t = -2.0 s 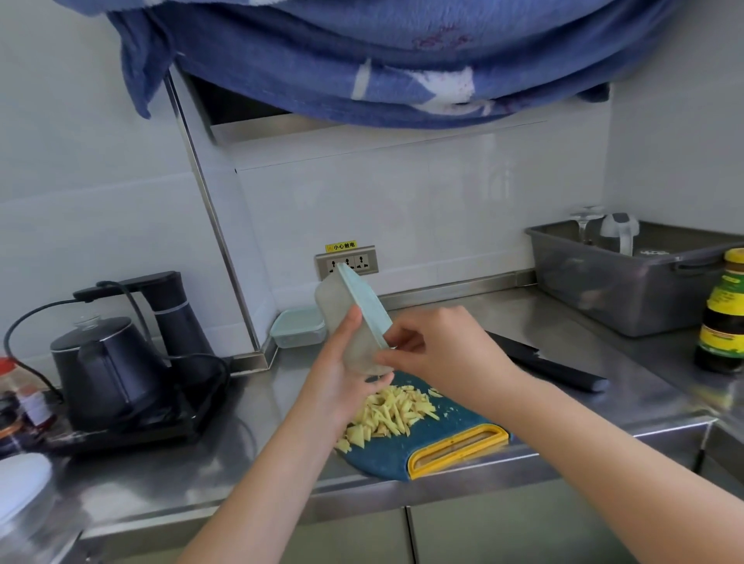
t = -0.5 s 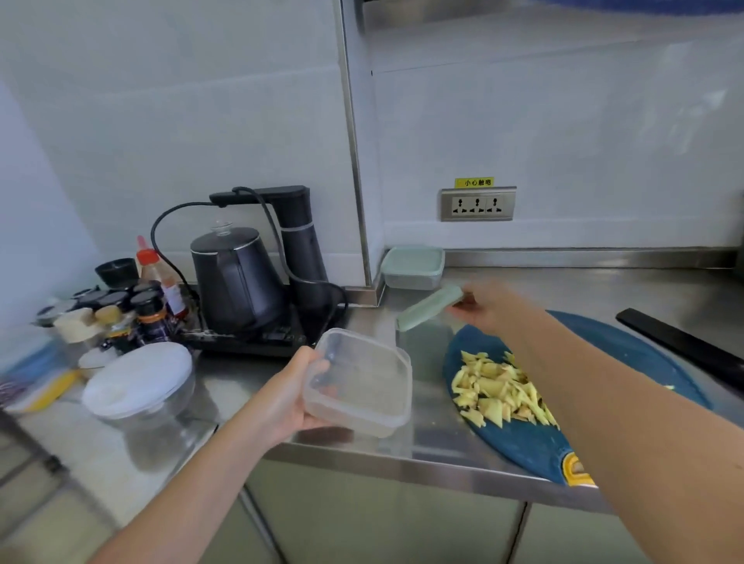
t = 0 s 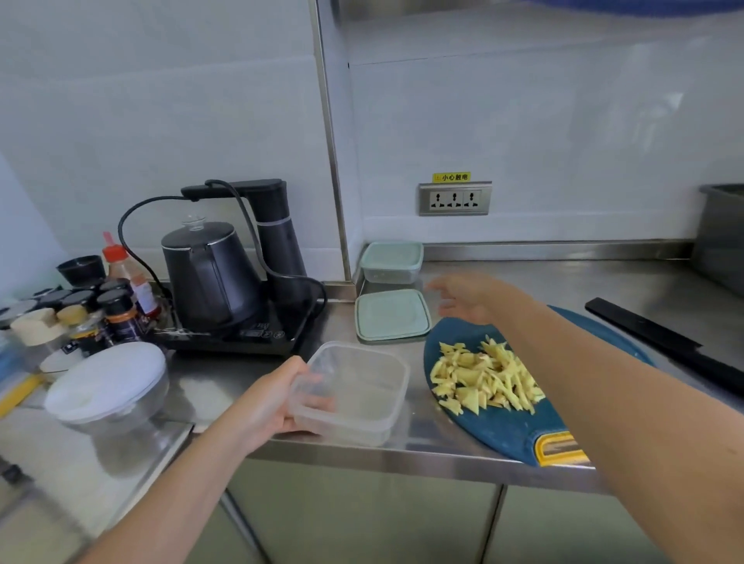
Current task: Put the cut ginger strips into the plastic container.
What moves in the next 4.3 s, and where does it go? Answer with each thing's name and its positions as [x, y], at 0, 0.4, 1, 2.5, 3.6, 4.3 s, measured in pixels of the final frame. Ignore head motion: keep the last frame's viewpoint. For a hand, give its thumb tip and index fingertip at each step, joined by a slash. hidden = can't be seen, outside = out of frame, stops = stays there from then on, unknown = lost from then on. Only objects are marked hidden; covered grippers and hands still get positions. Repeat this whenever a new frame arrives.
clear plastic container: [351, 394] [358, 402] [365, 404] [366, 403] [499, 379] [499, 379]
round blue cutting board: [523, 381] [523, 381] [523, 381] [563, 377] [536, 278] [482, 281]
cut ginger strips: [485, 378] [485, 378] [485, 378] [519, 370] [536, 291] [506, 298]
left hand: [308, 370]/[324, 380] [317, 372]/[325, 386] [325, 389]/[320, 384] [310, 389]/[323, 392] [465, 256]/[489, 265] [430, 271]/[449, 274]
right hand: [427, 287]/[426, 286] [528, 317]/[522, 335] [566, 450]/[558, 490] [581, 441]/[579, 431] [655, 292]/[630, 289] [542, 256]/[544, 245]

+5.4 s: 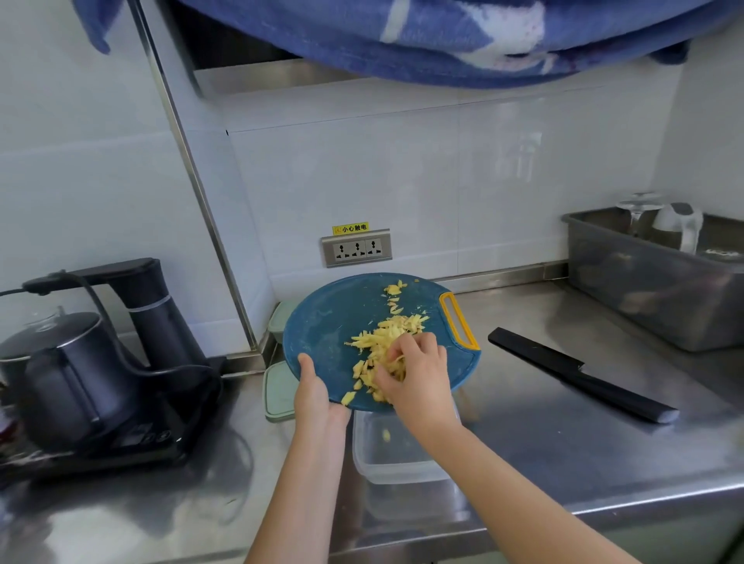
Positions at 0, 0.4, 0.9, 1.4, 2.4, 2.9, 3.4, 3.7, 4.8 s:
round blue cutting board: [380, 341] [379, 341] [378, 326] [382, 327] [385, 320] [374, 314] [380, 323] [389, 330] [388, 321]
cut ginger strips: [384, 352] [385, 352] [387, 332] [386, 353] [398, 432] stops
left hand: [312, 349]/[329, 351] [311, 351]/[329, 353] [318, 345]/[336, 348] [317, 338]/[337, 340] [320, 335]/[346, 335] [313, 327]/[340, 326] [317, 331]/[338, 332] [311, 330]/[335, 333] [314, 328]/[344, 329]
right hand: [381, 365]/[390, 359] [385, 388]/[388, 384] [362, 394]/[382, 369] [377, 292]/[376, 313] [375, 376]/[380, 366] [376, 397]/[358, 362] [412, 277]/[413, 259] [412, 255]/[427, 240] [359, 383]/[363, 382]

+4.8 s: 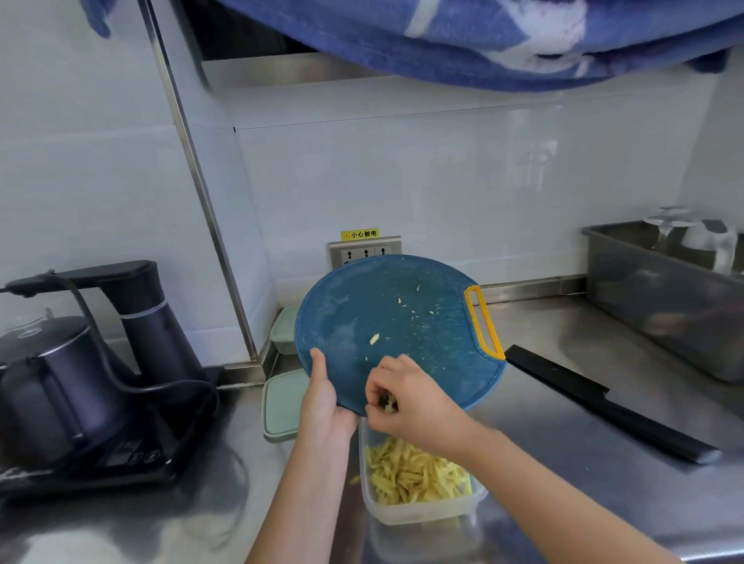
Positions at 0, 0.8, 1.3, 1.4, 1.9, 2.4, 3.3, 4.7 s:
round blue cutting board: [400, 337] [410, 343] [397, 330] [391, 328] [384, 309] [388, 316] [387, 315] [492, 344]
left hand: [321, 343]/[352, 344] [325, 348]/[353, 344] [315, 341]/[350, 337] [310, 338]/[340, 334] [302, 327]/[335, 320] [302, 330]/[328, 323] [299, 326]/[329, 318] [418, 331]/[417, 347]
right hand: [369, 407]/[373, 406] [412, 299]/[401, 295] [381, 384]/[365, 375] [391, 407]/[394, 414] [420, 388]/[401, 341] [429, 307]/[419, 275] [421, 442]/[388, 399] [530, 361]/[529, 352]

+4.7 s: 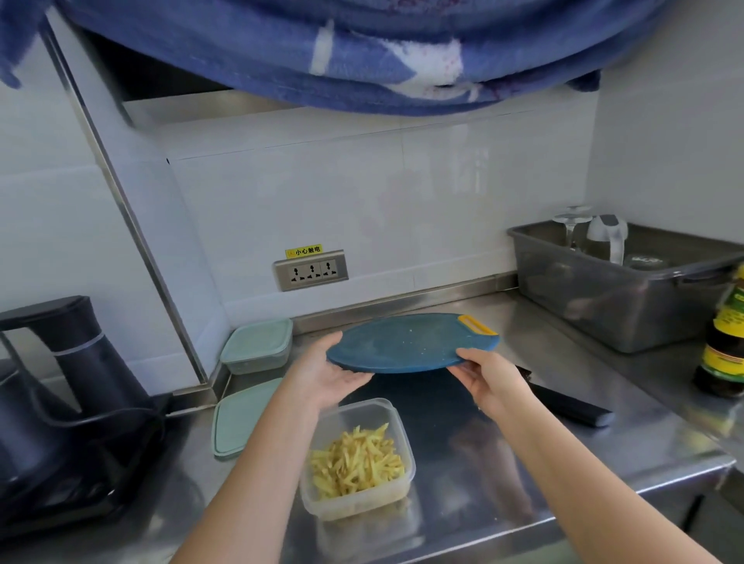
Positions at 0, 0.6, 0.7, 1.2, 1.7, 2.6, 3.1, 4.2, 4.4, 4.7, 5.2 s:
clear plastic container: [357, 463] [357, 463] [357, 463] [357, 463] [357, 463] [357, 463] [357, 463] [373, 493] [373, 492] [365, 483] [274, 331]
pale green container lid: [244, 419] [244, 419] [244, 419] [244, 419] [249, 415] [309, 394] [353, 452] [364, 446] [356, 445] [347, 442] [261, 313]
round blue cutting board: [413, 342] [413, 359] [409, 363] stops
cut ginger strips: [356, 462] [356, 462] [356, 462] [356, 462] [356, 462] [356, 462] [356, 462] [375, 497] [378, 495] [374, 487] [280, 332]
left hand: [351, 337]/[355, 352] [306, 488]/[300, 493] [301, 489]/[300, 500] [311, 428]/[315, 421] [265, 430]/[262, 432] [247, 371]/[262, 381] [308, 433]/[302, 420] [338, 434]/[333, 417] [391, 501]/[361, 473] [371, 483]/[369, 448] [270, 329]/[277, 308]
right hand: [455, 354]/[456, 346] [446, 365]/[458, 362] [430, 372]/[442, 366] [413, 404]/[429, 399] [399, 410]/[397, 397] [354, 351]/[352, 360] [393, 389]/[397, 424] [398, 401]/[386, 401] [394, 403]/[383, 406] [405, 381]/[399, 384] [430, 383]/[445, 371]

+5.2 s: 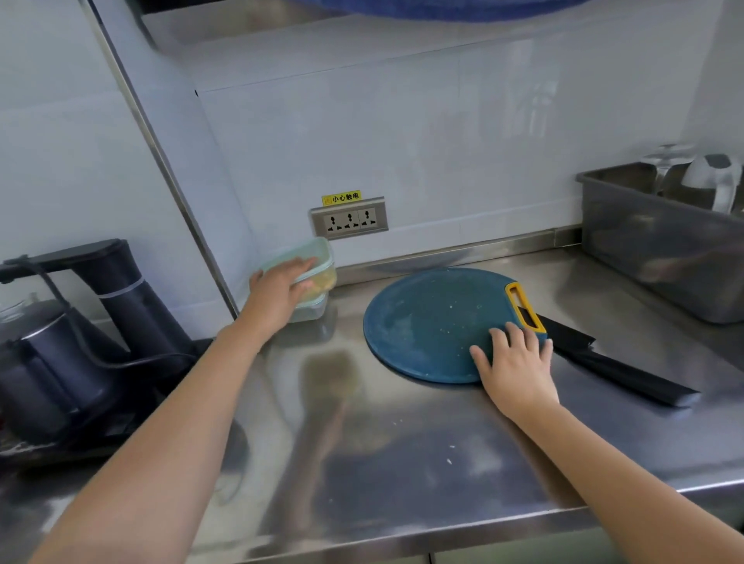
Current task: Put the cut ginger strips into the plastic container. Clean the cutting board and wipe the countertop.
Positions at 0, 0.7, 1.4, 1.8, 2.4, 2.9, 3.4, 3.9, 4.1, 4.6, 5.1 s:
clear plastic container: [312, 283] [298, 292] stops
round blue cutting board: [453, 324] [448, 322] [448, 317] [513, 302] outside outside outside outside outside outside outside
cut ginger strips: [317, 284] [295, 293] stops
left hand: [307, 280]/[314, 258] [348, 295]/[351, 277] [390, 305]/[395, 317] [415, 308]/[422, 312] [663, 524]/[689, 559] outside outside outside outside outside outside
right hand: [478, 345]/[493, 332] [496, 347]/[508, 348] [525, 338]/[525, 331] [612, 307]/[609, 289] outside outside outside outside outside outside outside

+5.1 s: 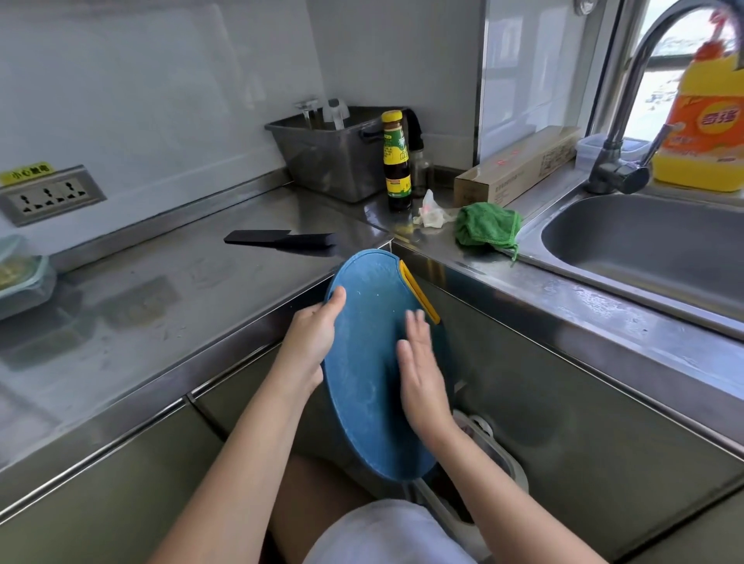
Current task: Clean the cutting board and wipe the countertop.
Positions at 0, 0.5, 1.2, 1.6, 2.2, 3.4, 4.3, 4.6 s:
round blue cutting board: [386, 365] [352, 335] [289, 289] [256, 270] [286, 284] [254, 262] [281, 278] [302, 299]
crumpled white tissue: [431, 212] [431, 212] [431, 212] [423, 206] [371, 159] [333, 251] [284, 195] [239, 210]
left hand: [346, 287]/[363, 302] [282, 266]/[303, 282] [175, 294]/[200, 291] [155, 274]/[185, 270] [175, 278]/[211, 270] [147, 262]/[181, 252] [186, 265]/[216, 258] [201, 270]/[234, 266]
right hand: [402, 341]/[409, 311] [452, 405]/[433, 395] [409, 335]/[416, 343] [405, 223]/[407, 215] [377, 145]/[376, 147] [318, 228]/[320, 235] [276, 166]/[276, 171] [236, 183]/[243, 191]

